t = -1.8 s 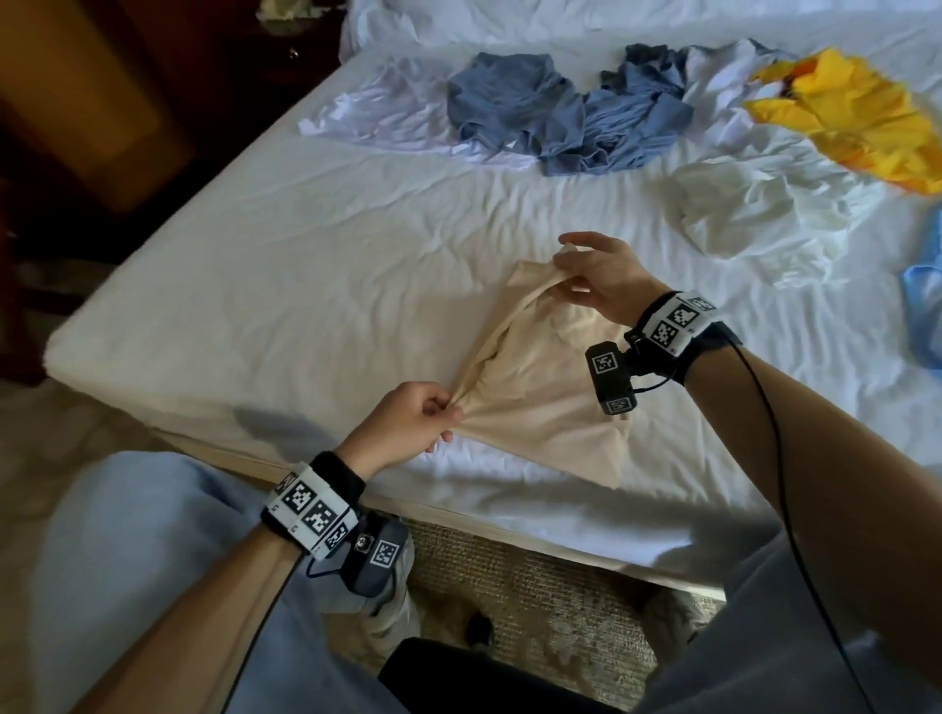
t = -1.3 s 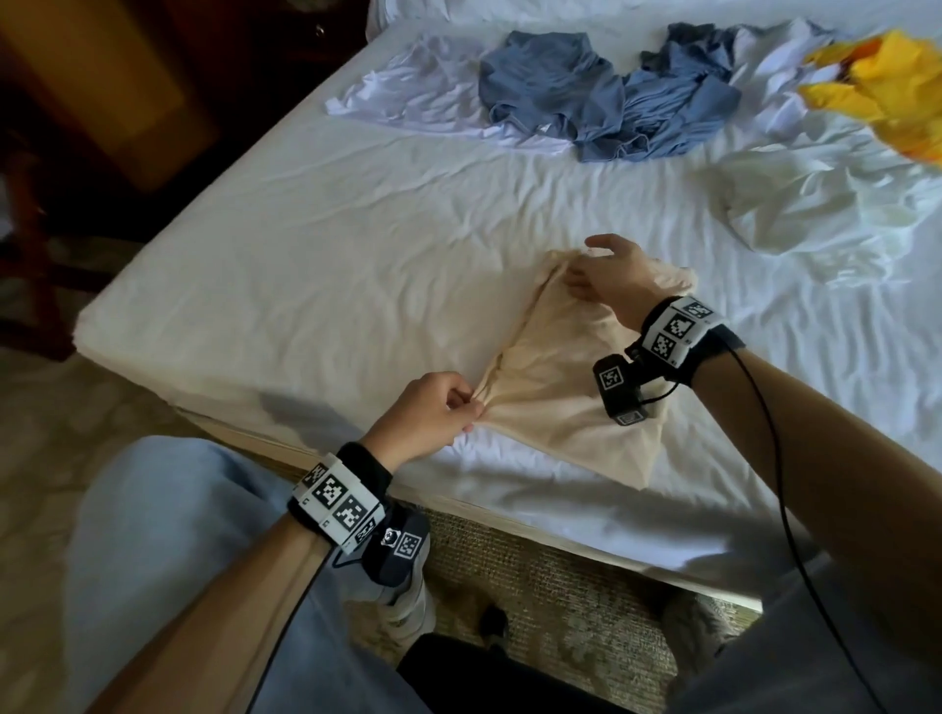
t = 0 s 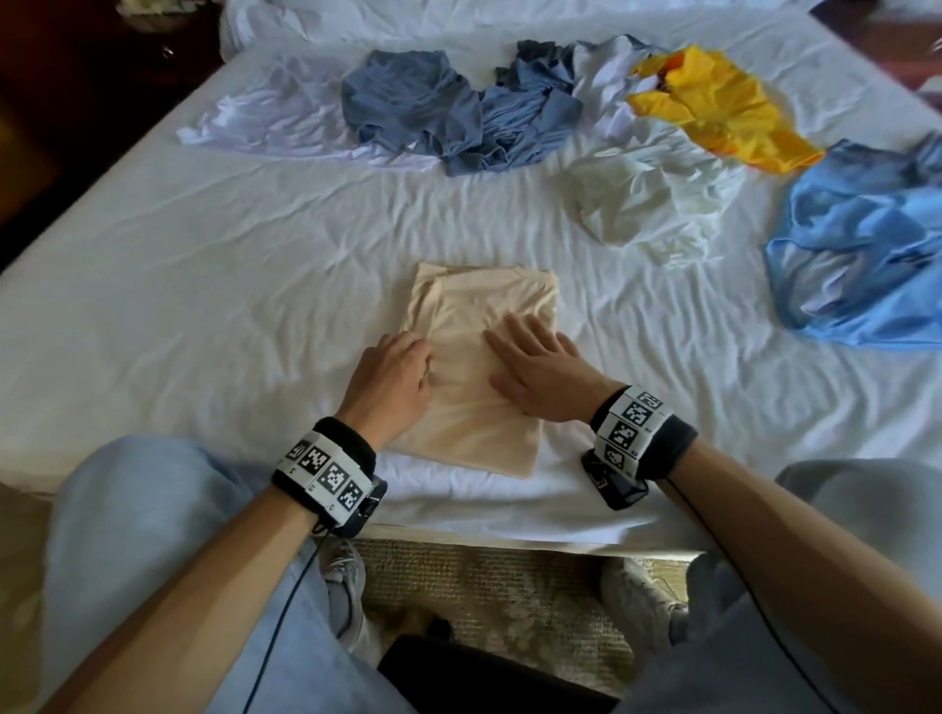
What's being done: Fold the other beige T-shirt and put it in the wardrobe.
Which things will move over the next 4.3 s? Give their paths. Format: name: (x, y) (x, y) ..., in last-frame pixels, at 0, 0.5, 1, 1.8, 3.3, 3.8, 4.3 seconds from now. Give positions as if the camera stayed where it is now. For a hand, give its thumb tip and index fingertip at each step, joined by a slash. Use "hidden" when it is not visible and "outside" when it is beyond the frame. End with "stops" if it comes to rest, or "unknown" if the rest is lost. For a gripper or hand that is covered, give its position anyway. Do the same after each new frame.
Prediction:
left hand: (422, 380)/(430, 364) (455, 393)/(456, 378) (423, 443)/(428, 437) (420, 428)/(418, 428) (393, 337)/(386, 353) (407, 335)/(377, 362) (427, 319)/(404, 336)
right hand: (493, 374)/(490, 328) (522, 393)/(510, 378) (488, 430)/(495, 429) (466, 457)/(471, 435) (522, 336)/(521, 357) (548, 341)/(553, 340) (552, 340)/(550, 302)

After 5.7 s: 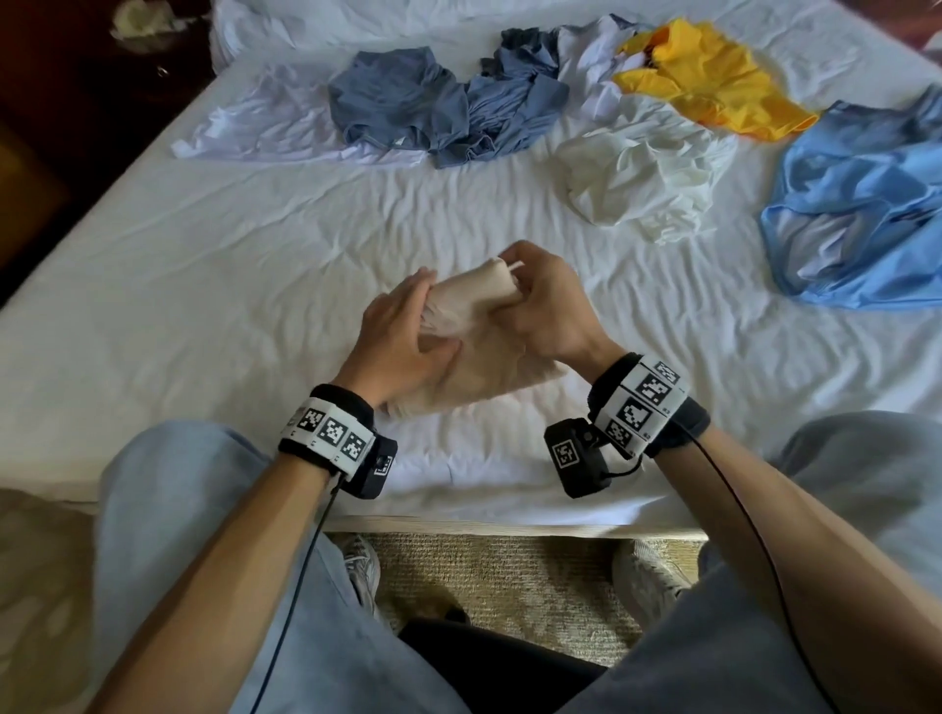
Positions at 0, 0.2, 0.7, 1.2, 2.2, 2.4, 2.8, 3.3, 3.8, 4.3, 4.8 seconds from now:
beige T-shirt: (474, 342) (459, 326) (458, 313) (412, 111) hidden hidden hidden hidden hidden hidden hidden
left hand: (455, 337)/(432, 272) (445, 309)/(439, 267) (438, 294)/(426, 276) outside unknown
right hand: (498, 319)/(496, 281) (480, 291)/(470, 243) (502, 275)/(517, 259) outside unknown

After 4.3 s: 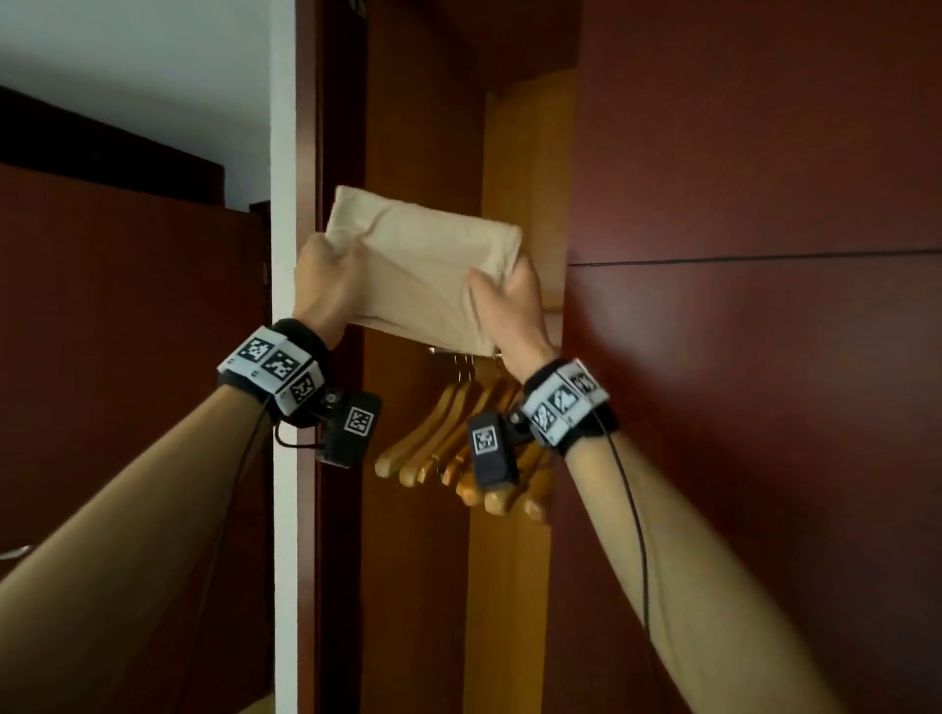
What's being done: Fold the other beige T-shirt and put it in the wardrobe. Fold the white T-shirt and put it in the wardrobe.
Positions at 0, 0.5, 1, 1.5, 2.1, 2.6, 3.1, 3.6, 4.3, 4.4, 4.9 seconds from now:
beige T-shirt: (424, 269) (396, 252) (382, 254) (383, 274) (378, 275) (354, 275) (354, 275) hidden hidden hidden hidden
left hand: (353, 239)/(349, 247) (358, 250)/(381, 249) (396, 264)/(401, 256) (407, 272)/(406, 276) (409, 279)/(412, 285) (405, 286)/(407, 290) (484, 286)/(491, 286) unknown
right hand: (475, 275)/(483, 256) (435, 223)/(455, 206) (434, 240)/(451, 231) (445, 267)/(439, 260) (420, 269)/(421, 277) (433, 243)/(440, 247) (537, 230)/(538, 246) unknown

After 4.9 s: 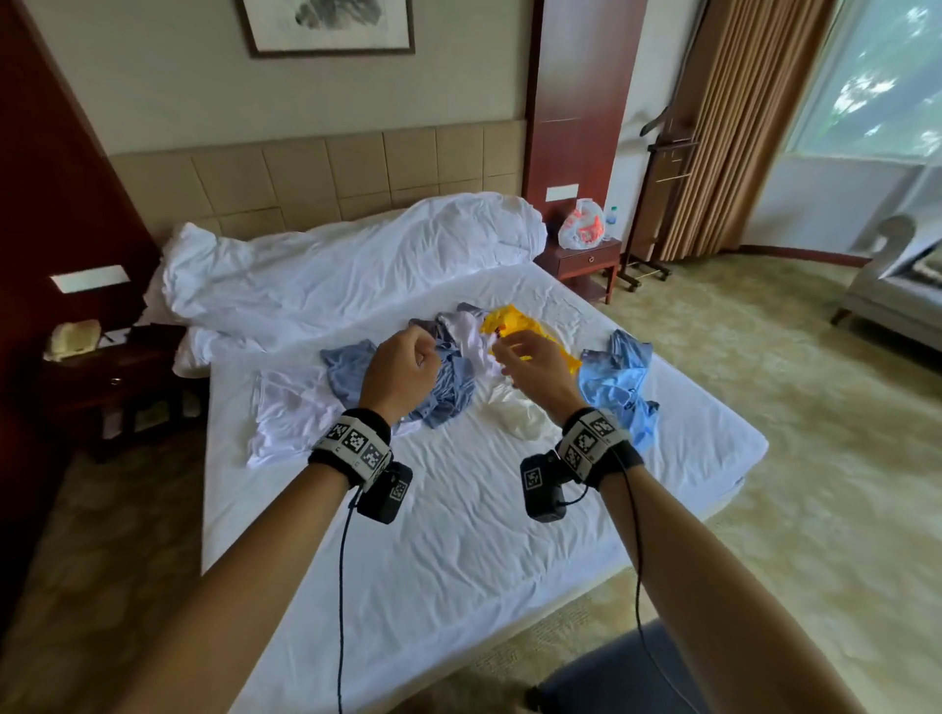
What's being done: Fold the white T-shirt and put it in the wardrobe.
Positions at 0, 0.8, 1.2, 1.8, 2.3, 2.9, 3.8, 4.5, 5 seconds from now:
white T-shirt: (518, 411) (518, 411) (518, 411) (524, 396) (539, 432) (524, 495) (518, 498) (518, 494) (528, 502)
left hand: (433, 353)/(432, 352) (463, 361)/(459, 362) (503, 430)/(494, 428) (517, 481)/(502, 459) (524, 490)/(521, 500) (526, 512)/(523, 515) (518, 509)/(503, 497) (520, 494)/(517, 491) (548, 498)/(551, 492)
right hand: (491, 342)/(498, 350) (532, 379)/(544, 384) (538, 408)/(543, 396) (528, 433)/(526, 426) (551, 480)/(547, 463) (551, 493)/(549, 490) (564, 519)/(553, 501) (561, 512)/(553, 482) (567, 493)/(564, 488)

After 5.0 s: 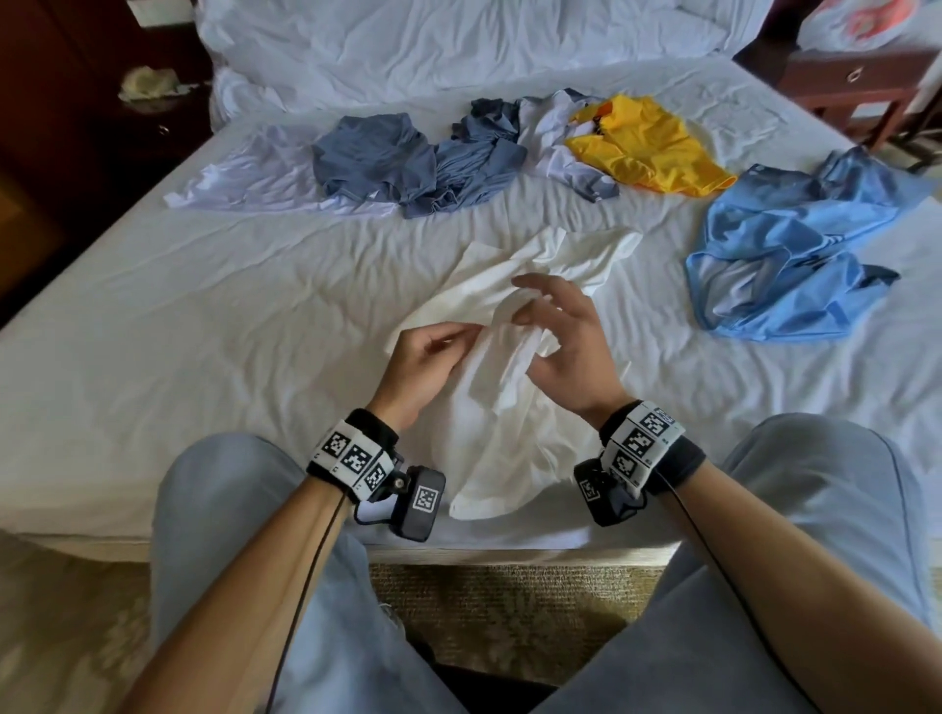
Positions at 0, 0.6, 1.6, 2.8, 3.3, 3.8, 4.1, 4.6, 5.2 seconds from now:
white T-shirt: (500, 375) (532, 340) (525, 334) (513, 331) (536, 135) hidden hidden (530, 335) (504, 388)
left hand: (472, 334)/(485, 326) (507, 414)/(485, 345) (438, 366)/(429, 370) (398, 320)/(403, 318) (343, 72)/(354, 56) unknown
right hand: (524, 343)/(516, 325) (579, 279)/(581, 281) (601, 288)/(601, 280) (596, 296)/(587, 288) (696, 62)/(697, 46) unknown

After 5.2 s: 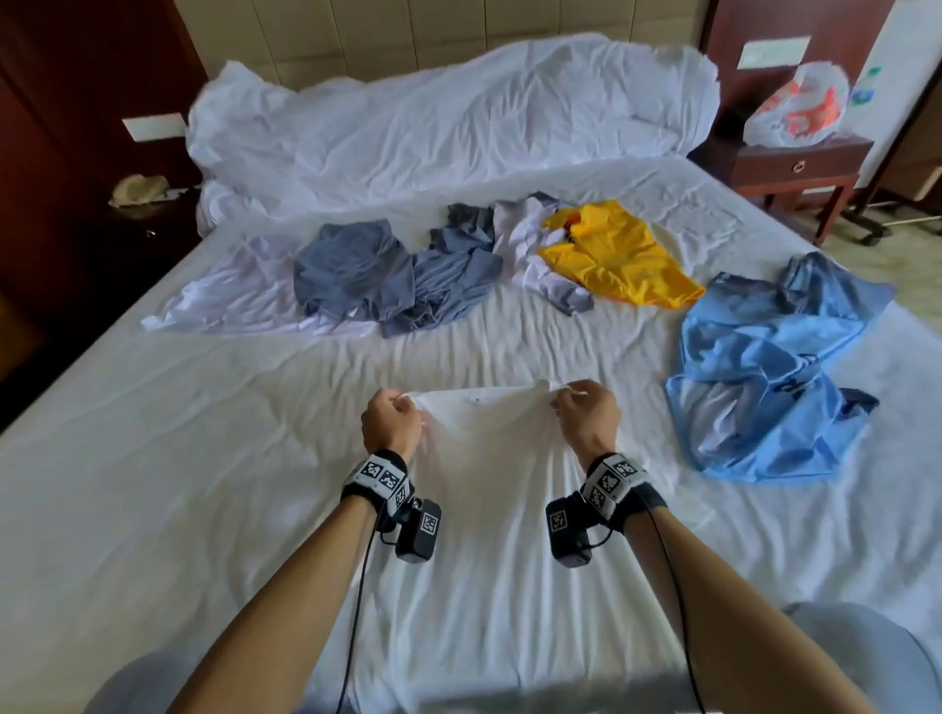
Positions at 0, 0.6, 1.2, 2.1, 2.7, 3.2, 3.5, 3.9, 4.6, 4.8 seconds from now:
white T-shirt: (489, 545) (521, 561) (554, 573) (541, 586) (537, 601) (535, 595) (536, 593) (504, 570) (505, 561) (495, 560)
left hand: (400, 405)/(407, 410) (498, 428)/(492, 405) (643, 499)/(594, 432) (679, 555)/(634, 437) (598, 442)/(617, 467) (587, 494)/(590, 472) (536, 486)/(527, 464) (365, 491)/(357, 480) (293, 483)/(289, 484) (265, 459)/(274, 455)
right hand: (562, 397)/(556, 398) (571, 430)/(587, 388) (729, 435)/(731, 433) (703, 444)/(712, 439) (647, 426)/(644, 434) (638, 572)/(663, 562) (604, 506)/(601, 454) (510, 507)/(510, 452) (384, 488)/(401, 454) (387, 511)/(393, 458)

